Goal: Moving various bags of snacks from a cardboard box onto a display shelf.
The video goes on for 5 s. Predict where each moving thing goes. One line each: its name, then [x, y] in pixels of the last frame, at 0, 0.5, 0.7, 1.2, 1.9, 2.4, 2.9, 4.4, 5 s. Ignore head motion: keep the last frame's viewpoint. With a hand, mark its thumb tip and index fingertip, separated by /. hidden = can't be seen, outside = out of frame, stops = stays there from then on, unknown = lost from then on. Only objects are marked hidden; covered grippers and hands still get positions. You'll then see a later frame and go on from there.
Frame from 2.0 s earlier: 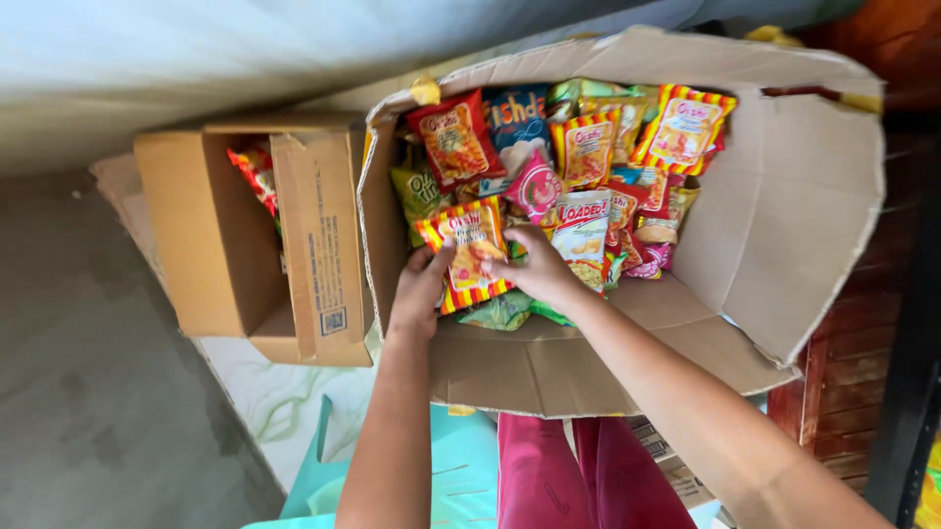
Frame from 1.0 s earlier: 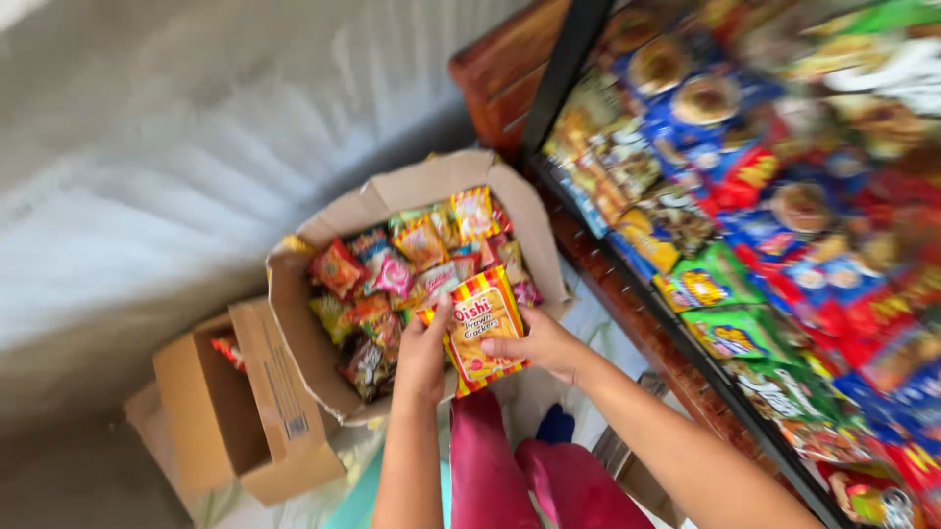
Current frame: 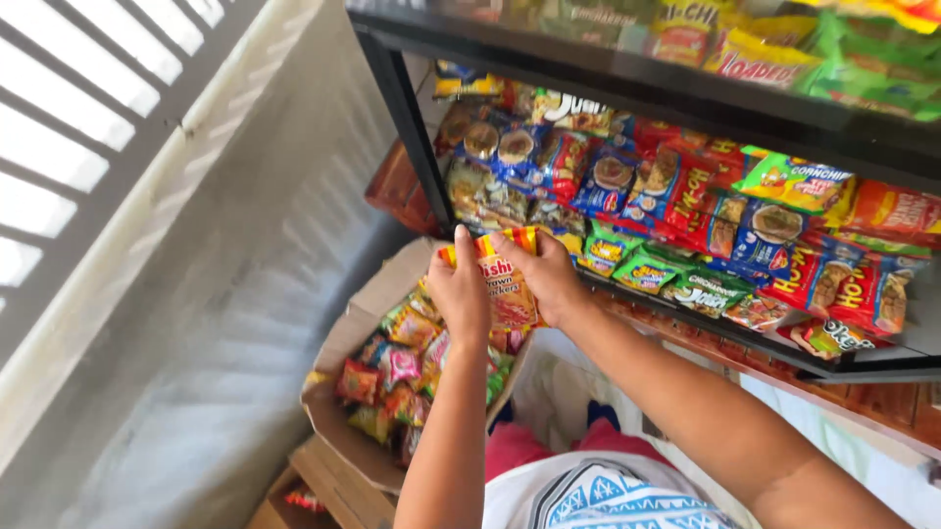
yellow striped Oishi prawn crackers bag: [503, 282] [510, 252] [523, 257] [601, 260] [836, 330] outside outside hidden hidden
left hand: [460, 231]/[474, 257] [479, 186]/[499, 213] [463, 190]/[508, 208] [585, 285]/[583, 259] [822, 325]/[803, 307] [938, 238]/outside [909, 221]/[907, 187] [462, 348]/[454, 343] [362, 380]/[357, 380]
right hand: [500, 239]/[497, 238] [526, 199]/[527, 205] [542, 202]/[539, 208] [658, 236]/[656, 230] [850, 366]/[874, 350] outside outside [504, 300]/[497, 297] [399, 348]/[393, 338]

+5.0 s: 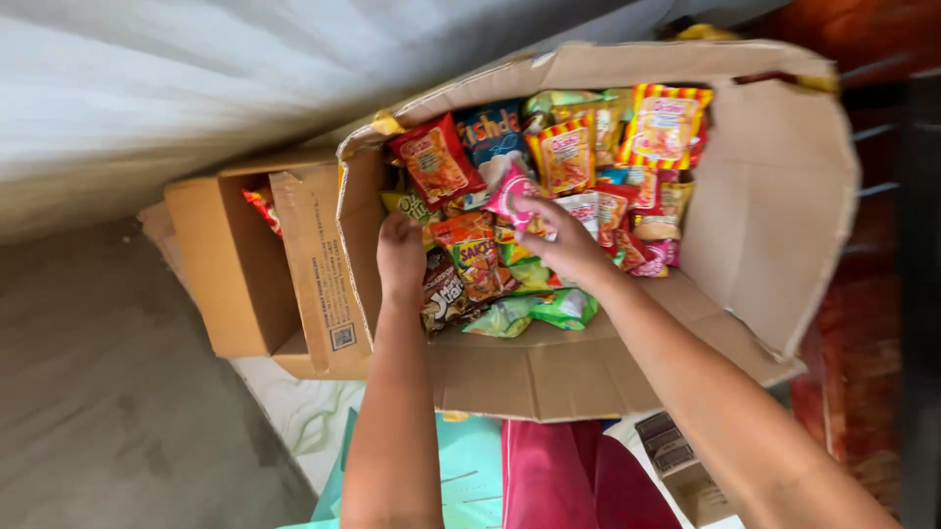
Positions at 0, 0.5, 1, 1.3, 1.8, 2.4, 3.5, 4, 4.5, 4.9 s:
red Oishi prawn crackers bag: [435, 162] [458, 173] [542, 264] [746, 508] hidden hidden hidden hidden hidden hidden
left hand: [411, 222]/[401, 211] [448, 184]/[434, 166] [528, 280]/[505, 224] [724, 460]/[699, 397] unknown
right hand: [516, 236]/[515, 202] [472, 211]/[486, 166] [546, 281]/[551, 238] [726, 516]/[743, 413] unknown

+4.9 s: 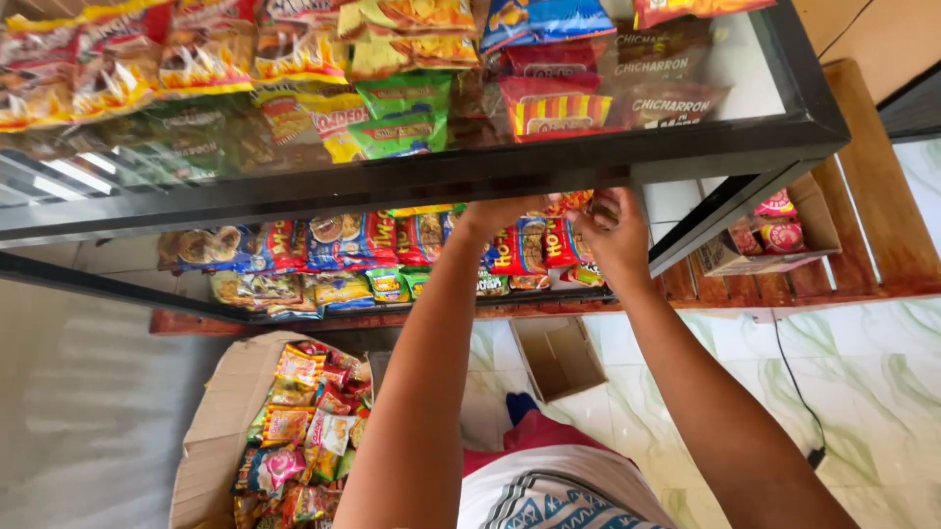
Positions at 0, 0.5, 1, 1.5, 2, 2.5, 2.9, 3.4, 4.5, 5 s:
red Oishi prawn crackers bag: [568, 176] [578, 171] [578, 170] [593, 163] stops
orange Sakto snack bag: [310, 522] [310, 522] [310, 522] [310, 522] [310, 522] [310, 522] [350, 482] [321, 484] [337, 384] [442, 291]
left hand: [557, 195]/[549, 174] [563, 198]/[558, 181] [579, 219]/[561, 173] [491, 298]/[433, 245] [306, 474]/[304, 461] outside [324, 497]/[320, 501] [270, 506]/[266, 503] [251, 421]/[231, 387] [402, 341]/[385, 306]
right hand: [570, 213]/[593, 186] [574, 208]/[591, 188] [567, 218]/[601, 179] [501, 281]/[505, 254] [314, 443]/[300, 436] [334, 492]/[333, 481] [335, 506]/[324, 482] [297, 508]/[291, 496] [320, 453]/[307, 408] [423, 330]/[438, 307]

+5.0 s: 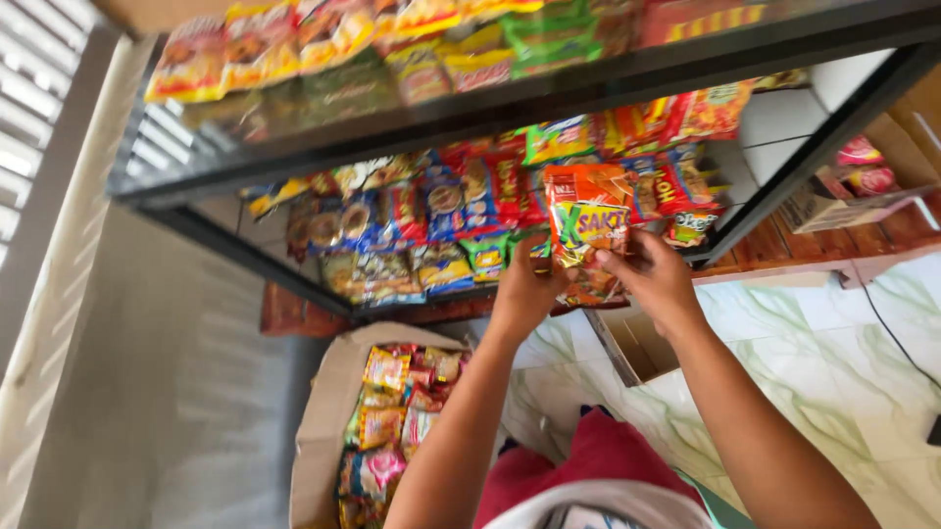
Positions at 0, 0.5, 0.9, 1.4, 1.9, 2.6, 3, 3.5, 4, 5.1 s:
orange Sakto snack bag: [591, 232] [637, 140] [595, 122] [595, 133] [590, 138] hidden hidden hidden hidden hidden
white Loaded snack bag: [419, 426] [419, 426] [419, 426] [419, 426] [419, 426] [419, 426] [419, 426] [419, 426] [405, 432] [457, 420]
left hand: [575, 271]/[544, 240] [606, 156]/[603, 139] [589, 127]/[586, 107] [593, 138]/[585, 91] [590, 144]/[583, 97] [549, 235]/[531, 199] [436, 344]/[409, 329] [397, 468]/[387, 468] [415, 439]/[406, 452] [440, 426]/[437, 419]
right hand: [598, 258]/[606, 237] [636, 151]/[665, 141] [612, 104]/[622, 104] [590, 80]/[596, 74] [592, 97]/[593, 88] [573, 197]/[568, 186] [445, 322]/[436, 319] [416, 415]/[409, 413] [405, 440]/[400, 419] [468, 429]/[459, 412]

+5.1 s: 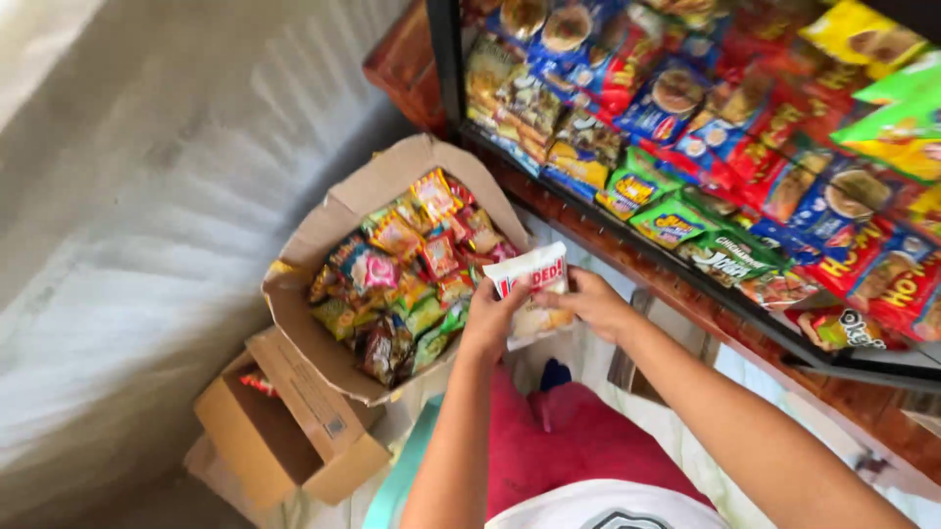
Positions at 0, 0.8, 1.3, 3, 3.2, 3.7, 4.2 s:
white Loaded snack bag: [531, 292] [660, 228] [770, 106] hidden hidden hidden hidden
blue Fishda snack bag: [350, 260] [350, 260] [350, 260] [350, 260] [350, 260] [350, 260] [359, 232]
pink snack bag: [378, 270] [378, 270] [378, 270] [378, 270] [378, 270] [378, 270] [381, 249]
left hand: [523, 284]/[518, 276] [658, 199]/[648, 186] [721, 118]/[713, 77] unknown
right hand: [541, 308]/[538, 288] [687, 200]/[682, 190] [743, 149]/[764, 141] [685, 82]/[692, 44] [564, 112]/[569, 78] [433, 215]/[417, 211] [379, 244]/[360, 227]

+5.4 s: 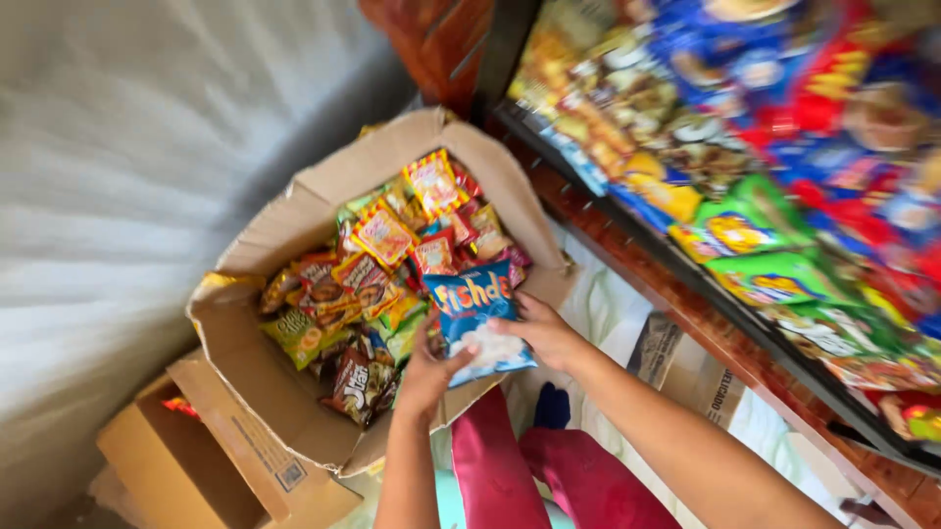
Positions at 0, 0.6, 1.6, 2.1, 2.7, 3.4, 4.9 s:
blue Fishda snack bag: [479, 322] [651, 408] outside outside hidden hidden hidden
left hand: [470, 344]/[437, 305] [724, 466]/[670, 397] unknown
right hand: [490, 323]/[488, 291] [761, 468]/[727, 376] unknown

